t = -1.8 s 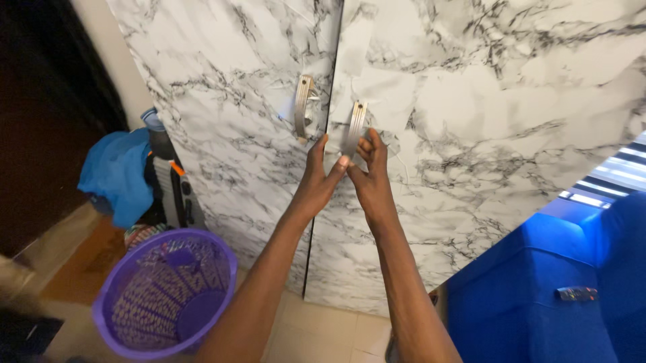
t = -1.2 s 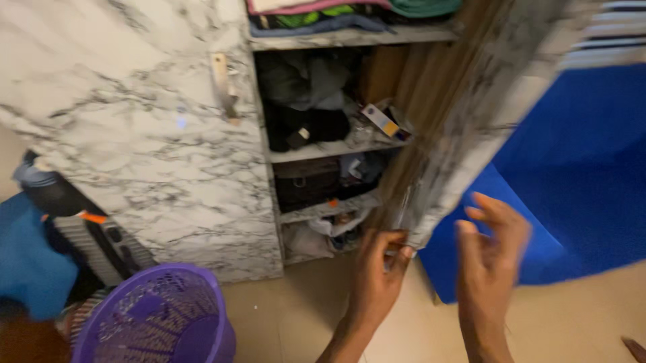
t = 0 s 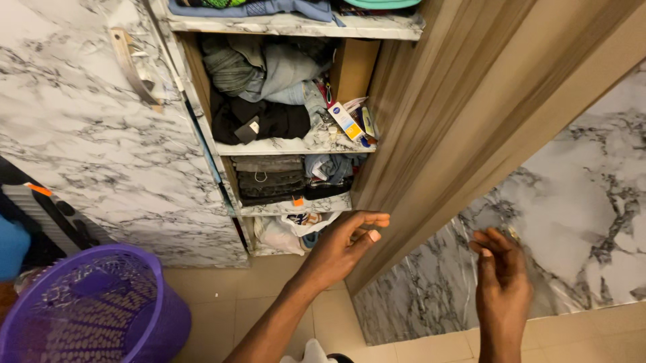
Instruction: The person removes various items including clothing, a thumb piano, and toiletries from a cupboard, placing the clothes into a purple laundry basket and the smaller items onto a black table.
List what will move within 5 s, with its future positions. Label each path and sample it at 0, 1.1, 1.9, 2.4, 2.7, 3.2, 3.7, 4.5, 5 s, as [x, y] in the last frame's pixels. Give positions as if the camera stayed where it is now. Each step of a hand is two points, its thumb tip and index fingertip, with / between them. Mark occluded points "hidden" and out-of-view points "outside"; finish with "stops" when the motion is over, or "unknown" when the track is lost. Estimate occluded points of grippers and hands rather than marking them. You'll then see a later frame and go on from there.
bundle of blue jeans: [331, 166] [331, 166] [325, 178] [349, 177] [343, 188] [338, 192] [345, 207] [259, 239] [137, 296]
left hand: [377, 236]/[384, 218] [295, 199]/[300, 185] [308, 197]/[304, 183] [332, 161]/[308, 168] [322, 174]/[316, 173] [324, 184]/[319, 176] [337, 211]/[324, 197] [195, 268]/[193, 238] outside/[0, 319]
right hand: [486, 251]/[489, 233] [360, 207]/[358, 189] [331, 157]/[343, 155] [338, 184]/[342, 169] [378, 171]/[370, 180] [364, 163]/[354, 171] [363, 185]/[351, 187] [268, 225]/[261, 221] [95, 270]/[100, 259]

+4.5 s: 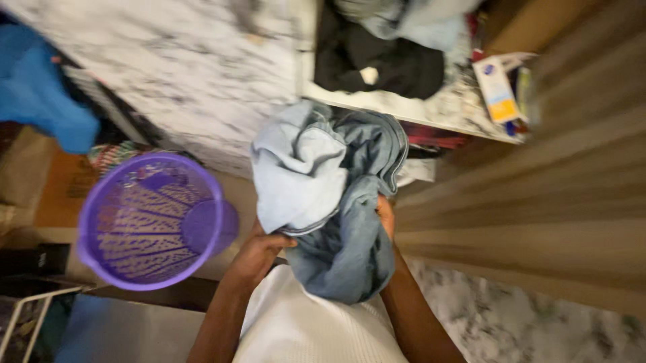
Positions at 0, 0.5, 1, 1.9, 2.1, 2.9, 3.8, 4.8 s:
bundle of blue jeans: [331, 192] [127, 231] [31, 249] [193, 241] stops
light gray ripped jeans: [357, 133] [357, 133] [357, 133] [357, 133] [357, 133] [357, 133] [361, 157] [296, 189]
left hand: [288, 242]/[284, 200] [97, 266]/[96, 237] [70, 270]/[76, 263] [316, 171]/[319, 159] [353, 164]/[353, 153] [373, 174]/[369, 164] [356, 161]/[349, 163] [282, 211]/[272, 191]
right hand: [366, 202]/[356, 192] [186, 217]/[189, 200] [31, 249]/[49, 222] [394, 150]/[397, 144] [409, 128]/[410, 130] [391, 122]/[384, 130] [352, 191]/[349, 194] [369, 134]/[379, 146]

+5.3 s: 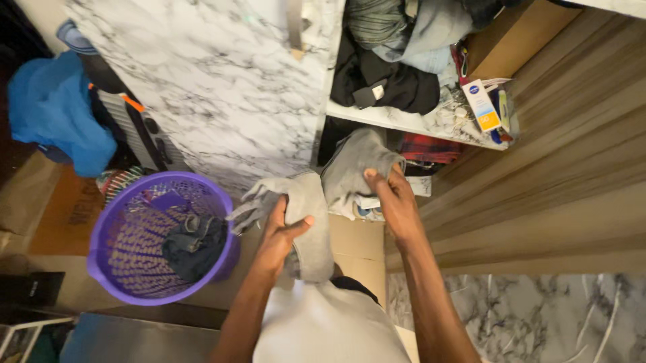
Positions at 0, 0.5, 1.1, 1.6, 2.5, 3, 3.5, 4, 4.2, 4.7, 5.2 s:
light gray ripped jeans: [318, 192] [186, 251] [136, 235] [185, 240] [185, 240] [185, 240] [185, 240] [185, 240] [185, 240] [185, 240] hidden
faded olive-gray jeans: hidden [351, 143] [351, 143] [351, 143] [351, 143] [358, 151] [362, 180] [332, 196] [334, 194] [300, 225] [179, 231]
gray jeans: hidden hidden hidden hidden hidden hidden hidden [340, 153] [347, 146] [355, 152] [274, 182]
left hand: [308, 218]/[286, 196] [134, 273]/[123, 243] [86, 288]/[72, 282] [199, 246]/[200, 237] [381, 187]/[377, 179] [371, 191]/[364, 177] [339, 192]/[338, 189] [310, 197]/[318, 204] [300, 197]/[308, 205] [258, 218]/[262, 220] [146, 245]/[123, 236]
right hand: [369, 174]/[362, 174] [235, 224]/[238, 230] [126, 220]/[113, 223] [222, 217]/[217, 206] [383, 154]/[383, 162] [368, 176]/[364, 178] [400, 172]/[400, 168] [370, 147]/[372, 152] [373, 147]/[375, 154] [368, 189]/[365, 195] [283, 155]/[282, 173]

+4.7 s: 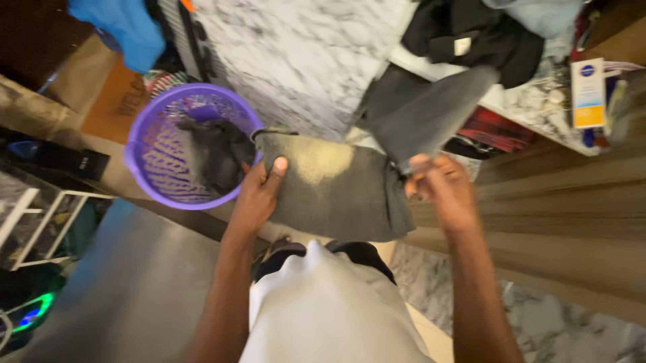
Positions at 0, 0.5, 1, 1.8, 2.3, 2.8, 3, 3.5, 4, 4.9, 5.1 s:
faded olive-gray jeans: [328, 182] [197, 146] [197, 164] hidden hidden hidden hidden hidden hidden hidden hidden
gray jeans: [419, 111] [313, 125] [172, 90] [241, 158] [241, 158] [241, 158] [241, 158] [241, 158] [241, 158] hidden hidden
black jeans with tan patch: hidden hidden [412, 106] [412, 106] [412, 106] [420, 124] [404, 124] [370, 145] [363, 174] [187, 146] [205, 142]
black folded trousers: hidden hidden hidden hidden hidden hidden hidden hidden [405, 124] [230, 108] [189, 92]
left hand: [282, 160]/[286, 162] [161, 152]/[139, 135] [158, 162]/[153, 147] [401, 151]/[402, 141] [415, 165]/[415, 154] [414, 132]/[406, 127] [389, 133]/[387, 125] [383, 157]/[379, 148] [417, 171]/[392, 155] [181, 163]/[172, 160] [159, 173]/[147, 174]
right hand: [422, 162]/[414, 168] [341, 94]/[330, 119] [124, 74]/[137, 95] [429, 150]/[436, 145] [430, 120]/[435, 121] [420, 161]/[416, 163] [447, 150]/[435, 156] [418, 120]/[415, 122] [411, 169]/[411, 159] [116, 125]/[136, 87] [114, 69]/[127, 49]

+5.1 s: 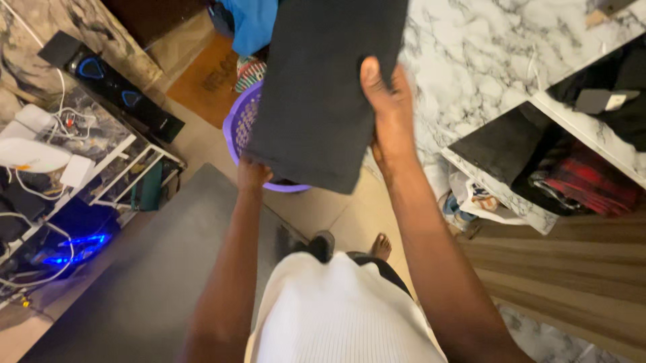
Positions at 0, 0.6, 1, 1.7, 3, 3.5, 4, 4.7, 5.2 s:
black jeans with tan patch: [296, 136] [324, 137] [324, 137] hidden hidden hidden hidden hidden hidden
black folded trousers: [323, 91] [291, 143] stops
dark gray folded jeans: [500, 143] [500, 143] [500, 143] [511, 136] [511, 162] [513, 164] [526, 188] [217, 156] [221, 122]
red plaid garment: [591, 182] [591, 182] [591, 182] [591, 182] [516, 171] [509, 171] [474, 213] [291, 136] [280, 110]
black and white plaid garment: [545, 179] [545, 179] [545, 179] [545, 179] [545, 179] [584, 154] [565, 174] [338, 91] [293, 30]
left hand: [264, 154]/[251, 153] [377, 183]/[376, 166] [485, 200]/[487, 185] [489, 203]/[488, 194] [505, 194]/[506, 185] [515, 191]/[511, 181] [504, 241]/[501, 223] [306, 203]/[309, 194] [268, 134]/[263, 124]
right hand: [371, 67]/[364, 51] [413, 169]/[421, 159] [497, 199]/[497, 198] [495, 164]/[492, 172] [566, 202]/[560, 198] [609, 168]/[621, 170] [549, 242]/[560, 232] [345, 232]/[355, 198] [284, 66]/[301, 26]

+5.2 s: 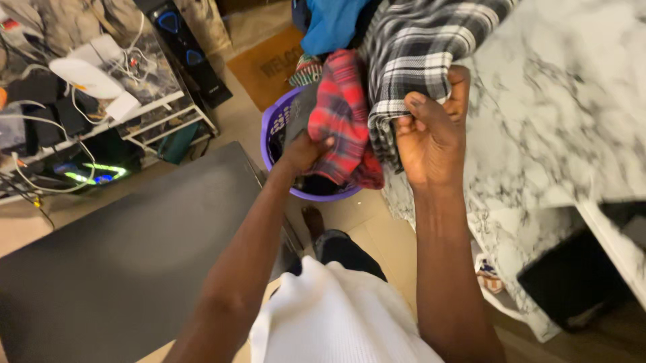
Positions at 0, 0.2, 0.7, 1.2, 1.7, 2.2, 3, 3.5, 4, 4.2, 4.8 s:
dark gray folded jeans: [300, 113] [292, 139] hidden hidden hidden hidden hidden hidden hidden hidden hidden
red plaid garment: [341, 121] [324, 148] [346, 137] [346, 137] [346, 137] [346, 137] [346, 137] [346, 137] [346, 137] [346, 137] hidden
black and white plaid garment: [419, 66] [406, 70] [315, 135] [306, 144] [307, 129] [299, 144] stops
black garment: [575, 277] [575, 277] [575, 277] [575, 277] [575, 277] [575, 277] [575, 277] [575, 277] [529, 292] [479, 291] [338, 136]
left hand: [332, 141]/[330, 129] [305, 153]/[293, 141] [303, 143]/[302, 133] [307, 154]/[305, 139] [298, 145]/[296, 130] [373, 237]/[383, 215] outside/[568, 360] [549, 343]/[562, 333] [527, 302]/[523, 295] [523, 290]/[523, 284] [320, 145]/[330, 141]
right hand: [417, 100]/[448, 71] [407, 97]/[434, 61] [320, 146]/[330, 131] [306, 168]/[310, 152] [334, 135]/[337, 131] [413, 239]/[417, 223] [513, 353]/[511, 347] [542, 297]/[542, 292] [531, 352]/[517, 332] outside/[501, 353] [396, 181]/[391, 160]

